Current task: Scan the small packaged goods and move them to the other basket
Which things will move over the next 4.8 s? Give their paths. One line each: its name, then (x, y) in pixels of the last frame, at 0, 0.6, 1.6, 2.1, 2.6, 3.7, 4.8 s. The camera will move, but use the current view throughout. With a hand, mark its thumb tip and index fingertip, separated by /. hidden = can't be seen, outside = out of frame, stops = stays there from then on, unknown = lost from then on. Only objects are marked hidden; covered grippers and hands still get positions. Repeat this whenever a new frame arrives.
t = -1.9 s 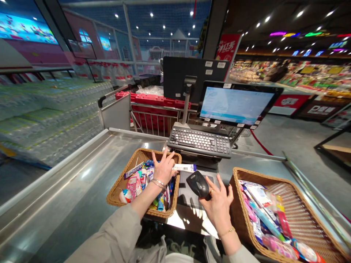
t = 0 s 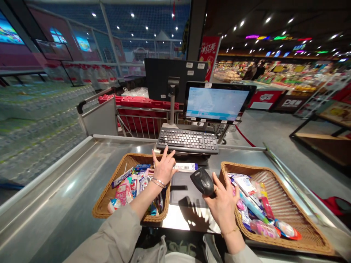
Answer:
black handheld barcode scanner: (202, 181) (219, 184) (263, 202) (293, 217) (281, 207) (200, 180) (179, 184)
white and blue candy stick pack: (186, 167) (200, 167) (229, 177) (251, 181) hidden hidden hidden
left hand: (177, 167)/(175, 166) (189, 166)/(188, 164) (217, 168)/(219, 168) (239, 174)/(246, 175) (233, 171)/(242, 164) (162, 172)/(165, 163) (125, 192)/(129, 181)
right hand: (208, 192)/(207, 188) (222, 194)/(222, 190) (260, 210)/(264, 214) (289, 224)/(294, 227) (276, 213)/(283, 213) (203, 189)/(203, 184) (178, 193)/(182, 190)

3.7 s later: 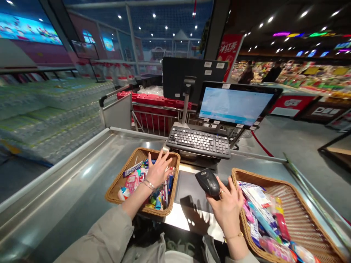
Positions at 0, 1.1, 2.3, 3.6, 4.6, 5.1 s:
black handheld barcode scanner: (208, 183) (186, 183) (188, 182) (188, 183) (188, 183) (183, 181)
left hand: (170, 169)/(174, 160) (134, 183)/(138, 173) (152, 178)/(153, 175) (141, 169)/(141, 173) (151, 178)/(150, 172) (150, 176)/(149, 173)
right hand: (210, 192)/(211, 186) (185, 191)/(188, 189) (186, 189)/(189, 189) (187, 191)/(190, 191) (188, 191)/(191, 191) (186, 190)/(186, 189)

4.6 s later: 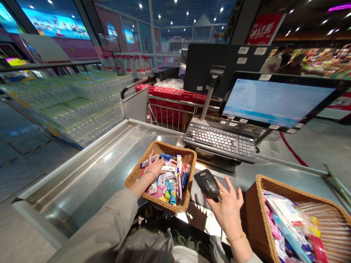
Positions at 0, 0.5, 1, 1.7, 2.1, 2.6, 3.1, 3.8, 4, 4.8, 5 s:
black handheld barcode scanner: (207, 183) (201, 181) (199, 180) (211, 181) (222, 186) (232, 192) (233, 193) (246, 197) (256, 201) (305, 231) (323, 243)
white and blue candy stick pack: (169, 169) (169, 168) (170, 162) (192, 160) (206, 164) (216, 168) (218, 168) (227, 171) (233, 172) (263, 188) (270, 192)
left hand: (166, 171)/(165, 166) (165, 170)/(164, 166) (166, 164)/(165, 161) (185, 162)/(185, 159) (199, 165)/(199, 161) (208, 168)/(208, 164) (210, 168)/(210, 165) (217, 169)/(217, 166) (222, 170)/(222, 167) (247, 178)/(248, 177) (254, 180)/(256, 181)
right hand: (206, 192)/(209, 193) (204, 190)/(204, 189) (204, 190)/(203, 187) (216, 192)/(215, 189) (227, 198)/(226, 194) (237, 206)/(235, 200) (238, 207)/(237, 201) (250, 212)/(249, 204) (259, 215)/(258, 209) (299, 240)/(312, 235) (318, 252)/(325, 250)

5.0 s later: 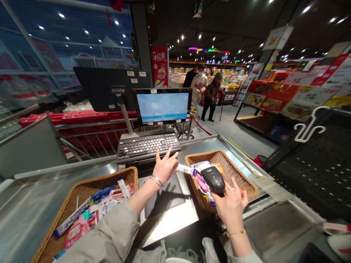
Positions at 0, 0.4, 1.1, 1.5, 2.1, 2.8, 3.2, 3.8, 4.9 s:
black handheld barcode scanner: (213, 180) (227, 181) (221, 178) (189, 174) (158, 185) (148, 192) stops
white and blue candy stick pack: (185, 169) (196, 172) (199, 169) hidden hidden hidden hidden hidden hidden
left hand: (177, 166)/(177, 166) (187, 166)/(188, 165) (188, 168)/(192, 158) (157, 177)/(158, 167) (115, 200)/(116, 189) (101, 216)/(102, 206) (108, 212)/(101, 207) (112, 213)/(103, 207) (101, 218)/(93, 210)
right hand: (212, 187)/(216, 182) (225, 189)/(229, 187) (219, 184)/(223, 183) (190, 183)/(192, 177) (161, 193)/(162, 190) (151, 199)/(151, 197) (148, 200)/(150, 197) (150, 198)/(150, 195) (148, 200)/(149, 198)

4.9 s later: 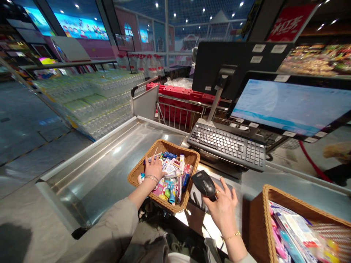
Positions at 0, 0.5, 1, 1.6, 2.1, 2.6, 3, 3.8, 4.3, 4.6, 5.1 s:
black handheld barcode scanner: (204, 184) (205, 185) (204, 184) (208, 186) (209, 186) (204, 186) (208, 187) (212, 184) (217, 188) (219, 189) (221, 192)
white and blue candy stick pack: hidden hidden hidden hidden hidden (168, 167) (169, 167) (190, 160) (203, 164) (207, 165) (209, 166)
left hand: (164, 170)/(162, 161) (157, 168)/(157, 170) (163, 165)/(162, 168) (177, 165)/(178, 164) (173, 156)/(170, 153) (161, 163)/(160, 155) (164, 168)/(166, 164) (181, 162)/(183, 160) (195, 165)/(195, 163) (197, 167)/(199, 164) (199, 168)/(201, 165)
right hand: (205, 193)/(205, 192) (205, 194)/(206, 192) (205, 194)/(206, 192) (209, 196)/(209, 193) (210, 197)/(210, 194) (205, 195)/(205, 192) (208, 197)/(209, 193) (215, 197)/(214, 192) (221, 201)/(219, 194) (222, 203)/(220, 197) (224, 207)/(222, 201)

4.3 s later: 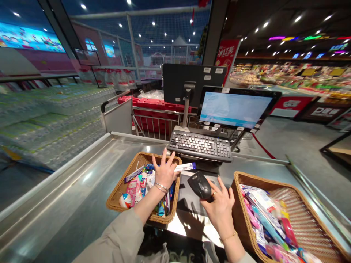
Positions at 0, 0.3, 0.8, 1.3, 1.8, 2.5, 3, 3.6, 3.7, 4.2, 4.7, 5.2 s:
black handheld barcode scanner: (200, 186) (201, 187) (203, 189) (209, 189) (224, 192) (257, 205) (286, 220) (328, 251) (327, 250) (275, 209) (237, 192) (212, 185)
white and blue candy stick pack: (185, 167) (188, 168) (190, 168) (194, 168) (205, 168) (224, 173) (238, 182) (263, 198) (263, 207) stops
left hand: (177, 170)/(178, 168) (180, 171)/(181, 168) (182, 172)/(183, 169) (185, 172)/(186, 169) (197, 171)/(198, 168) (219, 172)/(221, 169) (236, 175)/(237, 174) (264, 189)/(283, 190) (264, 190)/(281, 187) (235, 174)/(240, 167) (201, 169)/(204, 162) (175, 173)/(178, 165)
right hand: (204, 197)/(202, 191) (206, 199)/(203, 194) (208, 201)/(205, 196) (214, 201)/(212, 195) (228, 205)/(227, 201) (258, 216)/(260, 210) (282, 227)/(291, 226) (324, 258)/(337, 260) (322, 257)/(331, 258) (272, 217)/(281, 212) (238, 203)/(240, 195) (213, 196)/(214, 189)

